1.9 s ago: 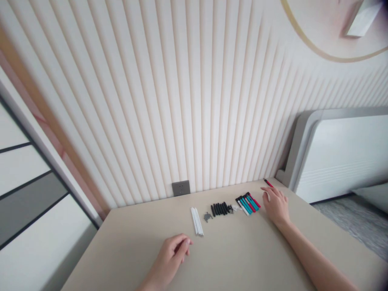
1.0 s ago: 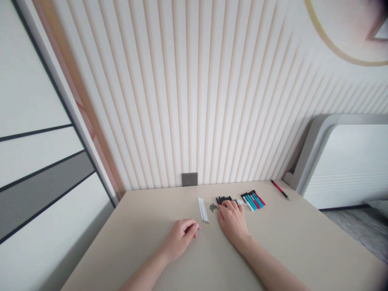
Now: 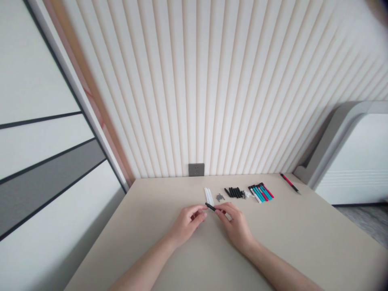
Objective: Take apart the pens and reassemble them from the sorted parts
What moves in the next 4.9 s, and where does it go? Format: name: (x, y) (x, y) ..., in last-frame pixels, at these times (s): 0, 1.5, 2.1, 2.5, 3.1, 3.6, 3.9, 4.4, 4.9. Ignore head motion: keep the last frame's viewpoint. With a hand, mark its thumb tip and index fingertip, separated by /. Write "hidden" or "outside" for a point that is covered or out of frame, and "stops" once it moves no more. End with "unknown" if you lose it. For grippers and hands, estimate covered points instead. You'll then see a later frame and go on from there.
black pen grip section: (210, 207) (204, 210) (204, 211) (204, 212) (207, 217) (209, 220) (210, 221) (208, 219) (208, 218)
small metal spring: hidden (218, 205) (216, 207) (216, 208) (216, 205) (212, 215) (213, 216) hidden hidden
left hand: (206, 214)/(209, 211) (208, 214)/(207, 219) (209, 215)/(208, 220) (208, 216)/(209, 217) (211, 223)/(205, 228) (210, 227)/(207, 231) (211, 227)/(209, 231) (211, 224)/(206, 231) (211, 222)/(211, 224)
right hand: (219, 210)/(214, 210) (224, 206)/(221, 202) (221, 210)/(215, 207) (220, 212)/(216, 209) (222, 210)/(213, 205) (216, 215)/(212, 215) (216, 216)/(212, 215) (219, 214)/(212, 209) (220, 213)/(215, 212)

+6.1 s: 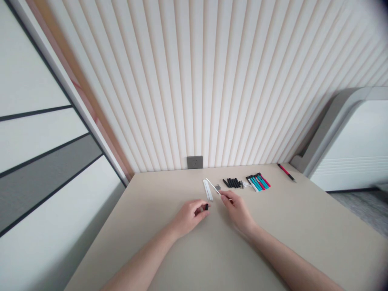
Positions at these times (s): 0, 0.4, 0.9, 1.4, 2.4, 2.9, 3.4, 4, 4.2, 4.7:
white ink refill: (213, 187) (222, 191) (215, 200) (213, 203) (213, 205) (213, 206) (205, 195) (201, 189) stops
left hand: (209, 213)/(210, 210) (210, 217)/(208, 216) (209, 216)/(208, 218) (209, 216)/(209, 215) (209, 217)/(205, 221) (210, 218)/(206, 222) (206, 207)/(206, 205) (204, 202)/(204, 198) (204, 202)/(204, 198) (205, 203)/(204, 202)
right hand: (222, 195)/(218, 194) (217, 201)/(215, 204) (213, 208)/(210, 209) (214, 207)/(211, 203) (212, 209)/(211, 213) (212, 210)/(210, 214) (215, 206)/(209, 205) (216, 207)/(210, 209) (225, 196)/(220, 195) (245, 186)/(242, 184)

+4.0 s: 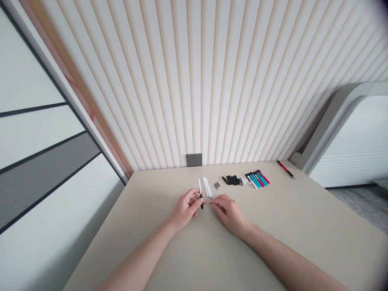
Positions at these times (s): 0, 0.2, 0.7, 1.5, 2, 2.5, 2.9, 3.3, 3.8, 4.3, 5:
white ink refill: (200, 187) (201, 187) (202, 189) (191, 191) (191, 196) (191, 196) (191, 196) (192, 199) (194, 197) (196, 203) (198, 203)
silver pen tip: hidden hidden (241, 182) (224, 189) (214, 200) (213, 200) (213, 199) (214, 203) (215, 200) stops
left hand: (203, 199)/(203, 196) (203, 199)/(203, 196) (204, 200)/(203, 199) (200, 197)/(200, 195) (202, 200)/(201, 198) (202, 200)/(201, 197) (202, 201)/(201, 198) (203, 203)/(202, 201) (201, 198)/(200, 195) (206, 206)/(208, 204) (205, 204)/(203, 209)
right hand: (215, 204)/(209, 206) (224, 193)/(219, 192) (244, 182)/(242, 181) (226, 189)/(226, 191) (217, 197)/(216, 199) (216, 198)/(215, 200) (214, 201)/(212, 201) (213, 205)/(209, 203) (215, 202)/(212, 200) (216, 204)/(211, 202) (216, 204)/(213, 200)

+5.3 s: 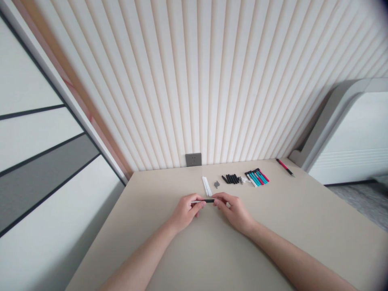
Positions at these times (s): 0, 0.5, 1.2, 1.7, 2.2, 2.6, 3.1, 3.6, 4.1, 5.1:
black pen grip section: (209, 200) (210, 203) (208, 198) (208, 198) (210, 202) (208, 201) (206, 203) (203, 208) (204, 209) (208, 214)
white ink refill: (198, 201) (198, 203) (196, 199) (196, 200) (197, 203) (194, 196) (196, 194) (204, 192) (205, 192) (214, 201)
silver pen tip: (216, 200) (216, 199) (216, 198) (216, 198) (217, 202) (216, 203) (210, 209) (203, 216) (204, 217) (203, 223)
white pen barrel with black top: (250, 180) (250, 180) (250, 180) (250, 180) (250, 180) (250, 180) (250, 180) (249, 178) (247, 168) (223, 187)
left hand: (205, 203)/(204, 206) (206, 204)/(205, 205) (204, 201)/(204, 203) (204, 202)/(204, 203) (206, 205)/(205, 207) (203, 200)/(195, 190) (207, 203)/(206, 202) (209, 205)/(207, 206) (210, 206)/(208, 208) (214, 216)/(213, 217)
right hand: (217, 202)/(212, 198) (218, 199)/(215, 210) (216, 201)/(213, 197) (216, 202)/(213, 199) (219, 201)/(215, 204) (216, 205)/(214, 205) (215, 206)/(212, 208) (253, 181)/(252, 176) (247, 172)/(244, 171) (223, 193)/(222, 193)

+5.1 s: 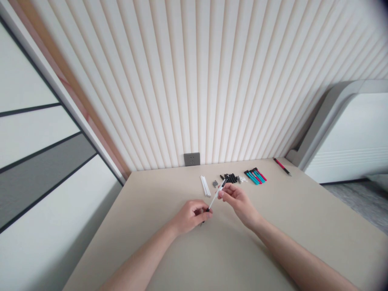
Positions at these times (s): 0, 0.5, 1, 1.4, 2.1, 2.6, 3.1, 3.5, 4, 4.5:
black pen grip section: (206, 213) (207, 216) (207, 216) (206, 217) (205, 212) (201, 204) (198, 203) (203, 210) stops
white ink refill: (213, 200) hidden hidden hidden (213, 200) (199, 190) (190, 192) (198, 200) stops
silver pen tip: (202, 223) (204, 223) (205, 223) (203, 223) (201, 221) (201, 211) (203, 209) hidden hidden hidden
white pen barrel with black top: (221, 187) (212, 199) (211, 200) (211, 198) (221, 187) (219, 180) (218, 192) (214, 212) stops
left hand: (212, 215)/(212, 217) (212, 213)/(210, 217) (212, 213)/(210, 213) (211, 214)/(209, 214) (210, 211)/(210, 213) (202, 199)/(203, 199) (201, 197)/(200, 199) (209, 205)/(211, 206) (209, 208)/(213, 212) (209, 207)/(213, 211)
right hand: (221, 192)/(221, 193) (212, 203)/(211, 204) (210, 207)/(210, 208) (210, 206)/(210, 208) (219, 192)/(217, 193) (226, 187)/(223, 185) (221, 192)/(219, 190) (215, 217)/(210, 209) (215, 219)/(211, 214) (215, 217)/(211, 210)

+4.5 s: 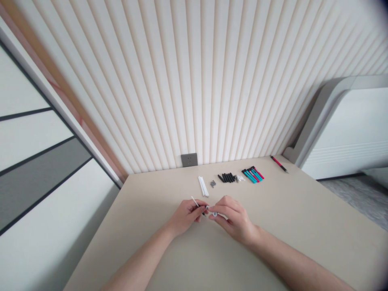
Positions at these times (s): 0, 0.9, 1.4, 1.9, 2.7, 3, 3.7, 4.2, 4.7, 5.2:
black pen grip section: (200, 209) (191, 199) (192, 199) (194, 201) (193, 199) (192, 198) (191, 198) (191, 197) (191, 197) (195, 201)
white ink refill: (195, 201) (182, 195) (184, 193) (186, 193) (186, 190) (185, 189) (183, 188) (182, 188) (183, 188) (187, 190)
white pen barrel with black top: (212, 213) (207, 197) (210, 190) (208, 197) (207, 195) (206, 194) (205, 192) (205, 191) (205, 191) (208, 194)
small white plastic click piece: hidden hidden hidden hidden (244, 179) (245, 179) (217, 192) (216, 192) (217, 192) hidden
left hand: (207, 207)/(211, 211) (196, 197)/(200, 190) (195, 196)/(198, 186) (197, 197)/(200, 192) (197, 195)/(199, 193) (196, 194)/(198, 191) (194, 193)/(196, 190) (194, 192)/(196, 190) (194, 192)/(196, 190) (198, 196)/(200, 194)
right hand: (213, 217)/(208, 210) (211, 202)/(207, 201) (214, 196)/(204, 200) (213, 203)/(208, 199) (246, 180)/(245, 181) (246, 178)/(246, 182) (221, 194)/(217, 194) (221, 194)/(217, 194) (221, 194)/(217, 194) (218, 197)/(214, 191)

